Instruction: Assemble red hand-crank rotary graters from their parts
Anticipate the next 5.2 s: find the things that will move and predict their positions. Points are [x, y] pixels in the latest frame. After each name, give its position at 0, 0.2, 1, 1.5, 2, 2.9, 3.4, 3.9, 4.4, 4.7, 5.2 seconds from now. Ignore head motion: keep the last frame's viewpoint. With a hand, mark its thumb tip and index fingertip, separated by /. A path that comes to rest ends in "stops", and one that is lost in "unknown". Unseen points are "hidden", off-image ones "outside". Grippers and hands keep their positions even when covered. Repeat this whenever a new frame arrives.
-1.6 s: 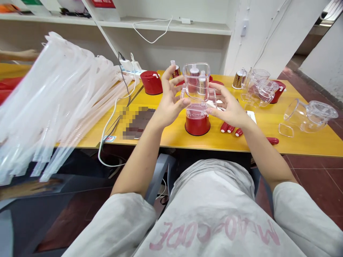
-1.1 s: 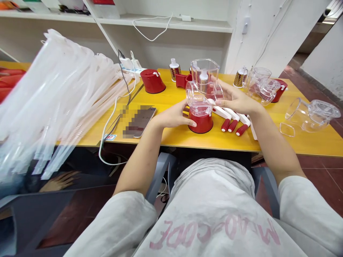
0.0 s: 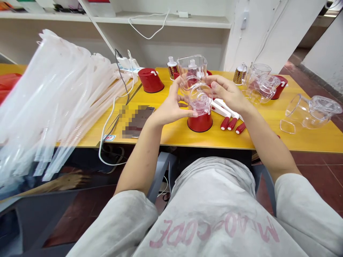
left hand: [199, 117]/[191, 75] [196, 116]/[186, 80] [195, 103]/[188, 72] [192, 103]/[188, 71] [198, 105]/[182, 74] [189, 96]/[192, 77] [198, 108]/[192, 83] [178, 87]/[184, 67] [194, 96]/[189, 73] [193, 92]/[189, 71] [167, 103]/[159, 80]
right hand: [208, 84]/[199, 81] [206, 96]/[195, 83] [211, 97]/[201, 86] [203, 121]/[200, 98] [201, 114]/[204, 86] [200, 96]/[199, 87] [208, 125]/[211, 110] [194, 103]/[199, 77] [211, 110]/[206, 98] [207, 117]/[204, 105] [205, 118]/[202, 108]

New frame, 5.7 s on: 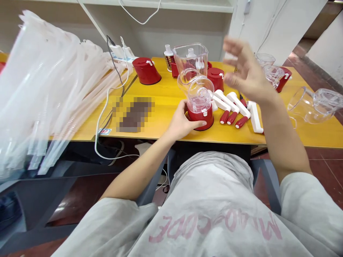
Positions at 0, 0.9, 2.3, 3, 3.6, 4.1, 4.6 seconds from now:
left hand: [206, 124]/[193, 103] [200, 121]/[201, 101] [200, 121]/[200, 100] [200, 121]/[202, 99] [200, 121]/[202, 97] [202, 121]/[191, 83] unknown
right hand: [219, 80]/[215, 44] [199, 81]/[174, 43] [205, 74]/[167, 54] [208, 78]/[171, 49] [206, 76]/[173, 48] [174, 80]/[149, 36] [186, 81]/[188, 54]

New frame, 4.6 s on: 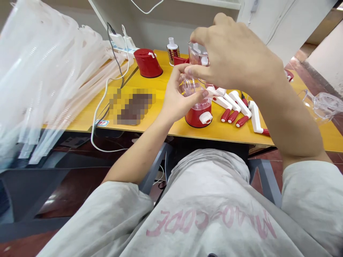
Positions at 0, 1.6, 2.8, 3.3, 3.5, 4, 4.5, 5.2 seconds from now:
clear plastic grater housing: [197, 77] [205, 76] [205, 76] [205, 76] [205, 76] [208, 77] [206, 81] [204, 86]
red food pusher: [189, 68] [189, 68] hidden [221, 1] [230, 8] [251, 8] [219, 22] [211, 57]
right hand: [191, 76]/[195, 49] [245, 45]/[237, 44] [243, 42]/[241, 32] outside [240, 11]/outside outside/[238, 5] [198, 22]/outside [202, 50]/[199, 46]

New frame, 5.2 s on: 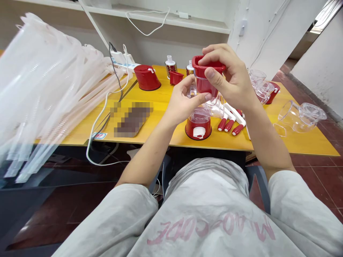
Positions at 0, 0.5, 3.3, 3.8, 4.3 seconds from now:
clear plastic grater housing: [203, 100] [203, 101] [194, 92] stops
white crank handle with red grip: [248, 131] hidden [254, 122] [254, 118] [276, 110]
left hand: [211, 96]/[205, 87] [205, 105]/[205, 81] unknown
right hand: [201, 73]/[197, 67] [200, 96]/[194, 73] [252, 119]/[243, 104] [251, 113]/[243, 101] [261, 96]/[255, 80]

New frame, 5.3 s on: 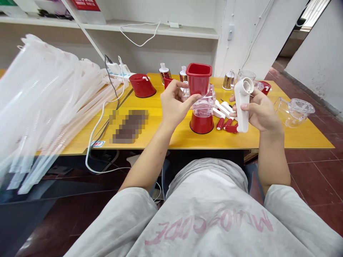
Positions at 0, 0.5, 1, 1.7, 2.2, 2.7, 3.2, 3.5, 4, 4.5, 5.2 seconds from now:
white crank handle with red grip: [242, 106] [253, 92] [251, 94] [236, 105] [224, 108] stops
perforated metal grater drum: hidden hidden hidden [167, 93] [180, 99] [187, 99] [195, 99] [190, 101] [190, 99] [191, 100] [192, 102]
left hand: [201, 93]/[187, 90] [181, 95]/[171, 80] unknown
right hand: [237, 104]/[235, 88] [257, 88]/[251, 79] [254, 94]/[251, 79] [232, 104]/[233, 85] [219, 107]/[219, 90] [219, 107]/[219, 91] [220, 108]/[220, 92] [220, 108]/[219, 93] [218, 110]/[218, 93] [217, 110]/[218, 92] [220, 107]/[221, 93]

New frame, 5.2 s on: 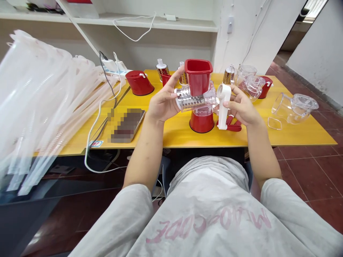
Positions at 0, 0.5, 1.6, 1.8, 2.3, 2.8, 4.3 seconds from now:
white crank handle with red grip: [223, 107] [222, 108] [233, 103] [233, 103] [229, 99] [229, 102] [233, 101]
perforated metal grater drum: [190, 99] [193, 100] [199, 97] stops
left hand: [179, 95]/[185, 66] [181, 99]/[188, 71] [188, 99]/[185, 71] [187, 98]/[188, 73] [188, 92]/[189, 74] [188, 92]/[188, 70] [185, 89]/[188, 69]
right hand: [220, 104]/[221, 89] [218, 106]/[219, 89] [226, 98]/[223, 81] [228, 95]/[225, 81] [224, 99]/[221, 78] [225, 95]/[223, 80] [231, 91]/[227, 95]

